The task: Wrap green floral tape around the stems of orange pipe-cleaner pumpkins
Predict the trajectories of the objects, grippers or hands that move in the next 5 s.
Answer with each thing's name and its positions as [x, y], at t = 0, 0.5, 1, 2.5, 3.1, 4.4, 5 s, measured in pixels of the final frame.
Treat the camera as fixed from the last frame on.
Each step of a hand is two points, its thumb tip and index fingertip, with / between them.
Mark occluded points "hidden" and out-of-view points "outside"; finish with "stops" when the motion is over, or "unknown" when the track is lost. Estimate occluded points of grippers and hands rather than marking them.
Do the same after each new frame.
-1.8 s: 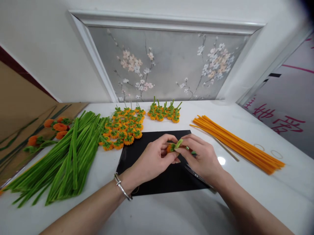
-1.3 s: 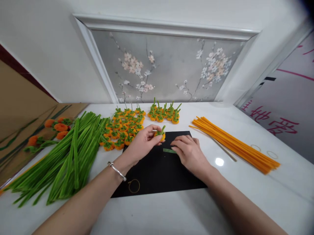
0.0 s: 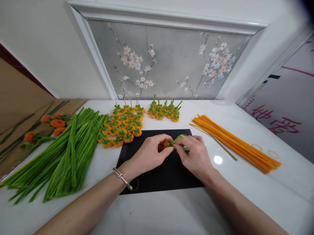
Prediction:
orange pipe-cleaner pumpkin with green stem: [169, 144] [171, 148] [171, 148] [171, 149] [171, 145] [169, 154] [170, 157]
left hand: [173, 148]/[175, 144] [170, 145]/[175, 144] [171, 145]/[168, 137] [170, 140]/[173, 139] [177, 151]/[178, 145] [176, 150]/[173, 150] [176, 152]/[175, 153]

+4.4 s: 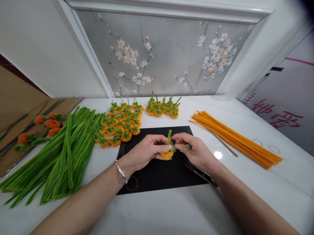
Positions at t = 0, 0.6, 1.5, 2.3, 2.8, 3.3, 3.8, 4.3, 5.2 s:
orange pipe-cleaner pumpkin with green stem: [168, 153] [168, 156] [169, 160] [171, 146] [170, 147] [172, 152] [174, 151] [167, 151] [171, 166]
green floral tape roll: [186, 145] [184, 137] [183, 137] stops
left hand: [174, 148]/[171, 149] [175, 150]/[173, 152] [176, 149]/[174, 154] [176, 143]/[175, 140] [182, 154]/[175, 140] [173, 154]/[177, 142] [174, 149]/[176, 148] [179, 159]/[173, 156] [177, 162]/[175, 163]
right hand: [178, 144]/[171, 142] [172, 144]/[173, 149] [175, 151]/[172, 156] [179, 146]/[178, 148] [177, 145]/[177, 148] [180, 146]/[175, 150] [179, 146]/[179, 150] [179, 149]/[176, 154] [175, 155]/[175, 159]

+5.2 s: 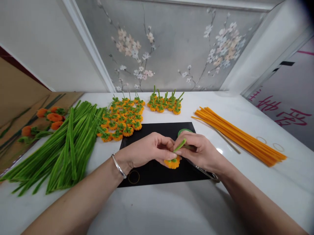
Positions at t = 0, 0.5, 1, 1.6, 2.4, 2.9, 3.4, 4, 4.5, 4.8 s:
orange pipe-cleaner pumpkin with green stem: [172, 161] [173, 154] [172, 154] [170, 157] [173, 142] [173, 145] [169, 140] [166, 144] [169, 152] [169, 152]
left hand: [179, 157]/[176, 158] [177, 144]/[178, 143] [181, 151]/[176, 151] [176, 156]/[174, 157] [180, 149]/[181, 142] [177, 142]/[180, 141] [175, 142]/[178, 143] [179, 152]/[172, 153] [176, 149]/[173, 153] [175, 146]/[174, 150]
right hand: [177, 150]/[177, 154] [180, 145]/[181, 149] [180, 144]/[178, 149] [179, 146]/[172, 152] [181, 141]/[182, 142] [181, 141]/[182, 145] [179, 141]/[180, 144] [176, 146]/[178, 149] [178, 144]/[175, 141] [179, 143]/[172, 130]

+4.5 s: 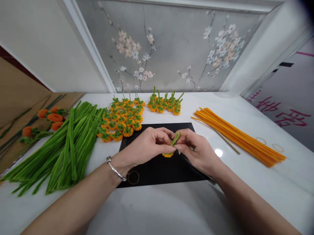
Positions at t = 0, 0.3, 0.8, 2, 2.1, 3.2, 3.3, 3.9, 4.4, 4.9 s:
orange pipe-cleaner pumpkin with green stem: [169, 153] [169, 152] [170, 157] [170, 146] [170, 142] [167, 142] [168, 143] [167, 153] stops
green floral tape roll: hidden hidden hidden [181, 134] [181, 134] [181, 134] [182, 134] [180, 133] [188, 143] [189, 146]
left hand: [176, 149]/[173, 153] [175, 146]/[174, 150] [179, 150]/[178, 155] [181, 154]/[179, 140] [178, 148]/[178, 144] [176, 145]/[176, 148] [176, 147]/[176, 150] [176, 150]/[172, 153] [175, 146]/[171, 152] [174, 142]/[172, 153]
right hand: [178, 145]/[174, 141] [178, 144]/[171, 130] [173, 147]/[173, 146] [181, 142]/[178, 143] [181, 141]/[178, 142] [178, 142]/[182, 147] [178, 142]/[181, 147] [178, 145]/[177, 146] [178, 144]/[179, 139] [174, 144]/[173, 134]

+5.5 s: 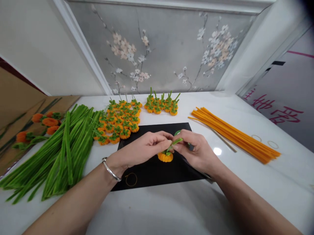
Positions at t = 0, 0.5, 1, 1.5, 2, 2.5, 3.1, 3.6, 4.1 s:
orange pipe-cleaner pumpkin with green stem: [166, 155] [164, 154] [163, 159] [165, 155] [164, 144] [165, 146] [163, 154] [164, 154] [166, 160]
green floral tape roll: [178, 134] [178, 134] [180, 134] [178, 135] [180, 144] [183, 143] [178, 138] [181, 134] [183, 130]
left hand: [173, 146]/[169, 158] [169, 154]/[171, 158] [172, 155]/[168, 161] [173, 150]/[173, 153] [172, 144]/[172, 147] [174, 140]/[174, 140] [172, 148]/[168, 152] [172, 148]/[170, 153] [174, 144]/[171, 155]
right hand: [175, 144]/[174, 149] [174, 146]/[174, 152] [174, 149]/[171, 148] [176, 144]/[172, 149] [175, 139]/[175, 141] [178, 137]/[179, 143] [171, 141]/[170, 145] [171, 142]/[168, 138] [173, 144]/[176, 150]

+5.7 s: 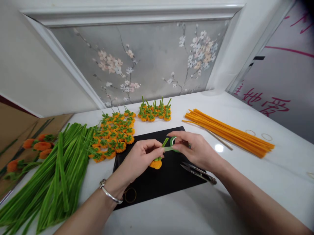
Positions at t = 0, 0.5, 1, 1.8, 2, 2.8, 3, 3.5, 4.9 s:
orange pipe-cleaner pumpkin with green stem: [156, 163] [156, 165] [159, 164] [157, 155] [155, 153] [160, 165] [160, 155] [157, 156] [153, 157]
green floral tape roll: [174, 141] [173, 139] [176, 148] [175, 141] [175, 141] stops
left hand: [165, 149]/[164, 155] [168, 157]/[166, 164] [167, 153]/[165, 161] [169, 156]/[168, 154] [165, 153]/[166, 158] [167, 155]/[167, 163] [171, 164]/[170, 145] [164, 153]/[169, 149] [161, 155]/[168, 145]
right hand: [175, 145]/[168, 137] [171, 149]/[168, 154] [167, 156]/[167, 150] [169, 150]/[172, 152] [168, 151]/[170, 153] [171, 149]/[168, 155] [173, 146]/[170, 151] [171, 148]/[171, 154] [169, 151]/[167, 157]

